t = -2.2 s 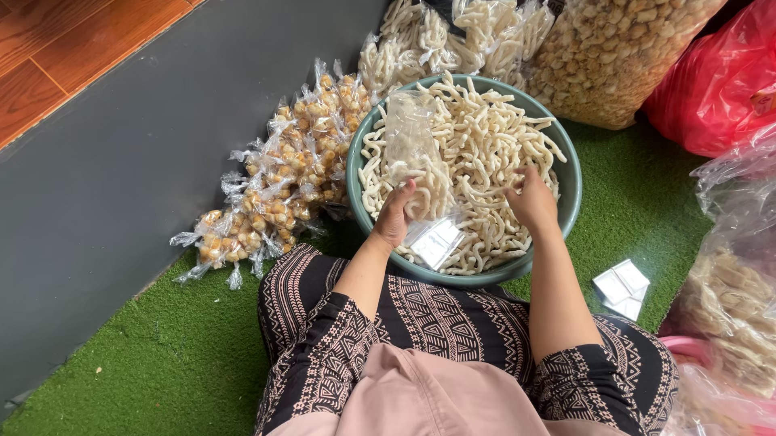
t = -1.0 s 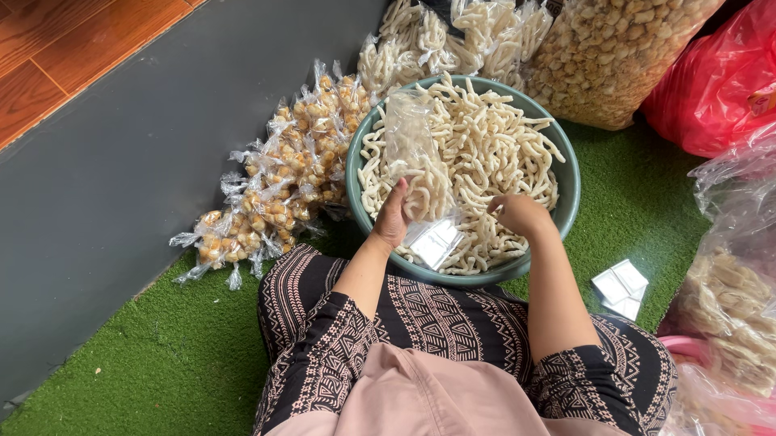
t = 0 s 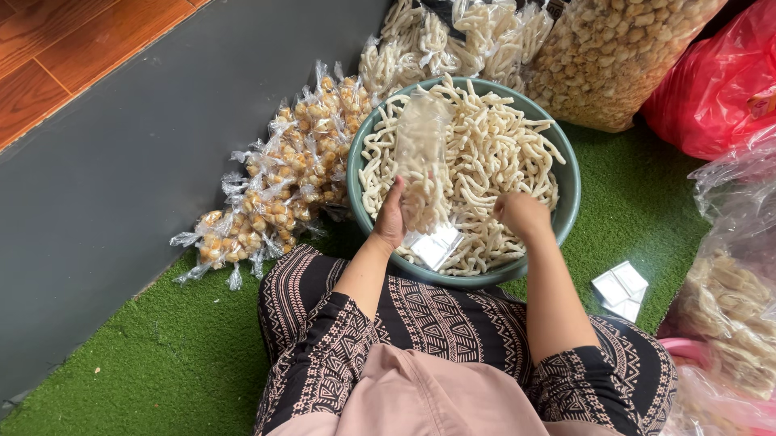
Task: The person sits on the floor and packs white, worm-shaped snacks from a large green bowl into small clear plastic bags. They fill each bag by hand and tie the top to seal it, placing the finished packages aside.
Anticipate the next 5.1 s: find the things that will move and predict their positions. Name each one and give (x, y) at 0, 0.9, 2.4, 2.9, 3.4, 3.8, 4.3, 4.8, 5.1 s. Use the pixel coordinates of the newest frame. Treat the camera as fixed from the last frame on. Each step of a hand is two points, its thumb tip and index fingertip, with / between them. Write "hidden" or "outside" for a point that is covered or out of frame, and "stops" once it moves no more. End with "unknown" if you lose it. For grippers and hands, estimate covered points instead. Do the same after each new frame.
clear plastic snack bag: (422, 176) (458, 210) (435, 238) (438, 228) (440, 225) (467, 205) (371, 160) (434, 165) (442, 200)
left hand: (398, 177)/(422, 174) (444, 207)/(455, 209) (456, 225)/(463, 218) (439, 197)/(451, 201) (468, 235)/(466, 225) (474, 229)/(471, 222) (398, 177)/(412, 167) (401, 188)/(407, 176) (430, 200)/(439, 179)
right hand: (500, 214)/(497, 213) (501, 177)/(496, 167) (445, 207)/(448, 206) (445, 194)/(444, 181) (459, 184)/(448, 197) (476, 181)/(498, 162) (414, 215)/(412, 217) (423, 215)/(419, 208) (446, 199)/(446, 190)

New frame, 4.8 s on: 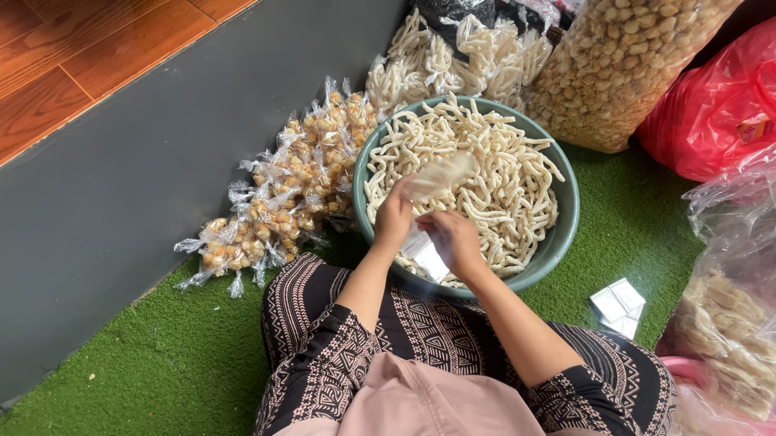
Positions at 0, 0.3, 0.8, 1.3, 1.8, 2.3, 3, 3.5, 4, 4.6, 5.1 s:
clear plastic snack bag: (436, 179) (444, 214) (451, 241) (442, 233) (441, 210) (439, 215) (434, 218) (497, 246) (518, 78) hidden hidden
stack of empty plastic bags: (427, 254) (427, 254) (427, 254) (427, 254) (427, 254) (427, 254) (427, 254) (427, 254) (454, 248) (446, 249) (449, 254)
left hand: (403, 201)/(410, 190) (432, 213)/(442, 193) (453, 227)/(458, 215) (435, 209)/(429, 186) (440, 214)/(431, 195) (437, 210)/(430, 196) (431, 206)/(428, 209) (415, 232)/(408, 215) (420, 227)/(415, 223) (412, 221)/(409, 211) (408, 214)/(412, 216)
right hand: (425, 228)/(421, 221) (448, 213)/(448, 204) (448, 208)/(453, 206) (442, 211)/(434, 204) (448, 210)/(446, 200) (439, 211)/(446, 201) (433, 226)/(439, 216) (499, 220)/(496, 223) (500, 185)/(511, 160) (447, 217)/(445, 200) (446, 223)/(445, 205)

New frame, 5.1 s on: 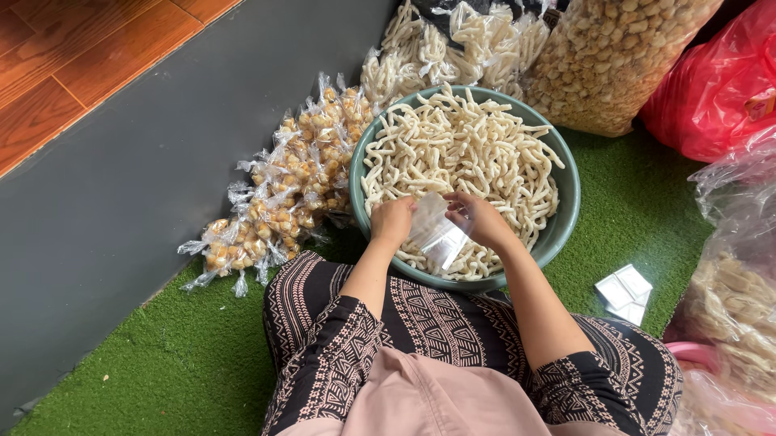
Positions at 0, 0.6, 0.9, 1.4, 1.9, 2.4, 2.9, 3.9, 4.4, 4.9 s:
clear plastic snack bag: (429, 218) (440, 232) (435, 228) (443, 234) (440, 230) (445, 230) (445, 231) (428, 216) (437, 199) (433, 199)
left hand: (409, 207)/(413, 209) (441, 213)/(432, 211) (428, 192)/(428, 197) (435, 193)/(450, 199) (440, 220)/(434, 204) (446, 209)/(436, 215) (445, 206)/(443, 215) (421, 195)/(408, 206) (433, 200)/(418, 189) (429, 207)/(426, 186)
right hand: (447, 215)/(446, 197) (444, 208)/(442, 203) (441, 200)/(449, 205) (446, 195)/(455, 202) (448, 206)/(456, 204) (453, 207)/(459, 204) (452, 198)/(453, 199) (442, 206)/(446, 212) (451, 196)/(454, 185) (445, 213)/(450, 184)

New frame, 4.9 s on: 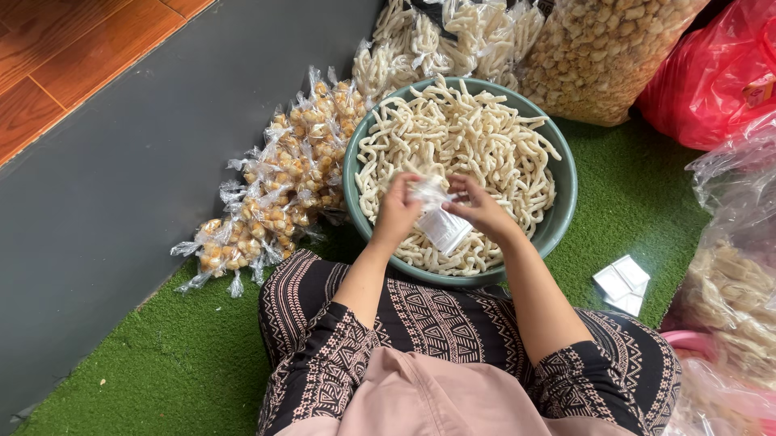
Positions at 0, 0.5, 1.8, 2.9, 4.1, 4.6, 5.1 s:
clear plastic snack bag: (429, 194) (400, 185) (406, 185) (419, 196) (422, 196) (420, 194) (432, 198)
left hand: (425, 202)/(421, 181) (395, 185)/(388, 168) (396, 184)/(402, 174) (407, 199)/(415, 183) (410, 186)/(420, 184) (404, 182)/(416, 179) (423, 191)/(435, 182)
right hand: (441, 207)/(446, 178) (439, 240)/(444, 202) (470, 197)/(461, 191) (439, 207)/(432, 202) (488, 208)/(479, 196) (475, 199)/(466, 195) (439, 218)/(424, 209)

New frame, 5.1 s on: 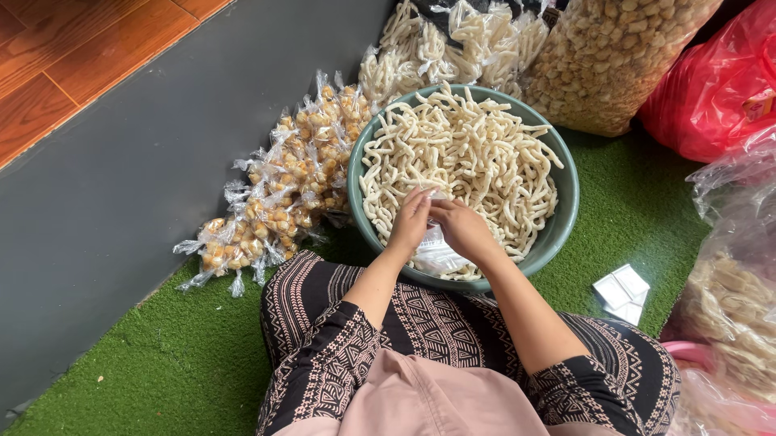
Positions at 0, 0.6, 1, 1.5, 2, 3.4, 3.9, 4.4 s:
right hand: (441, 223)/(427, 214) (478, 193)/(486, 166) (462, 211)/(460, 186) (478, 187)/(472, 180) (439, 207)/(443, 208) (444, 214)/(444, 206) (437, 199)/(434, 192) (445, 196)/(439, 186)

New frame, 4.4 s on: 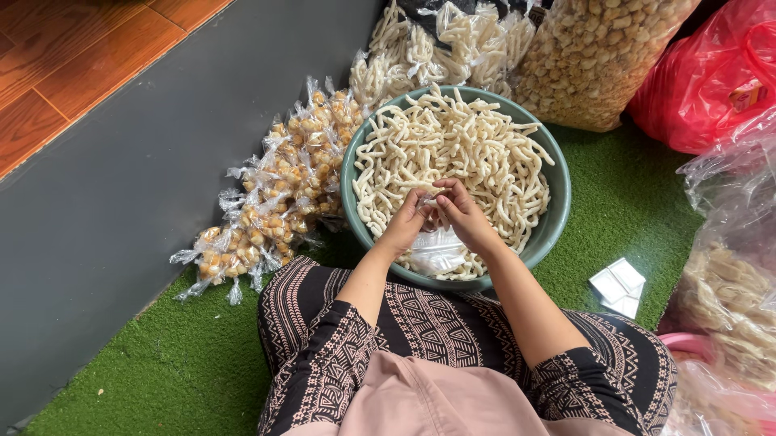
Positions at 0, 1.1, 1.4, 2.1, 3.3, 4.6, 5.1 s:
clear plastic snack bag: (429, 206) (433, 214) (428, 208) (415, 200) (429, 211) (422, 218) (422, 212)
left hand: (432, 202)/(437, 193) (422, 195)/(426, 191) (420, 196)/(429, 193) (395, 182)/(407, 181) (418, 187)/(431, 185) (416, 197)/(417, 200) (405, 186)/(414, 189)
right hand: (439, 196)/(433, 187) (456, 183)/(450, 175) (432, 206)/(435, 190) (495, 214)/(502, 209) (437, 206)/(431, 197) (504, 195)/(519, 180) (509, 174)/(511, 162)

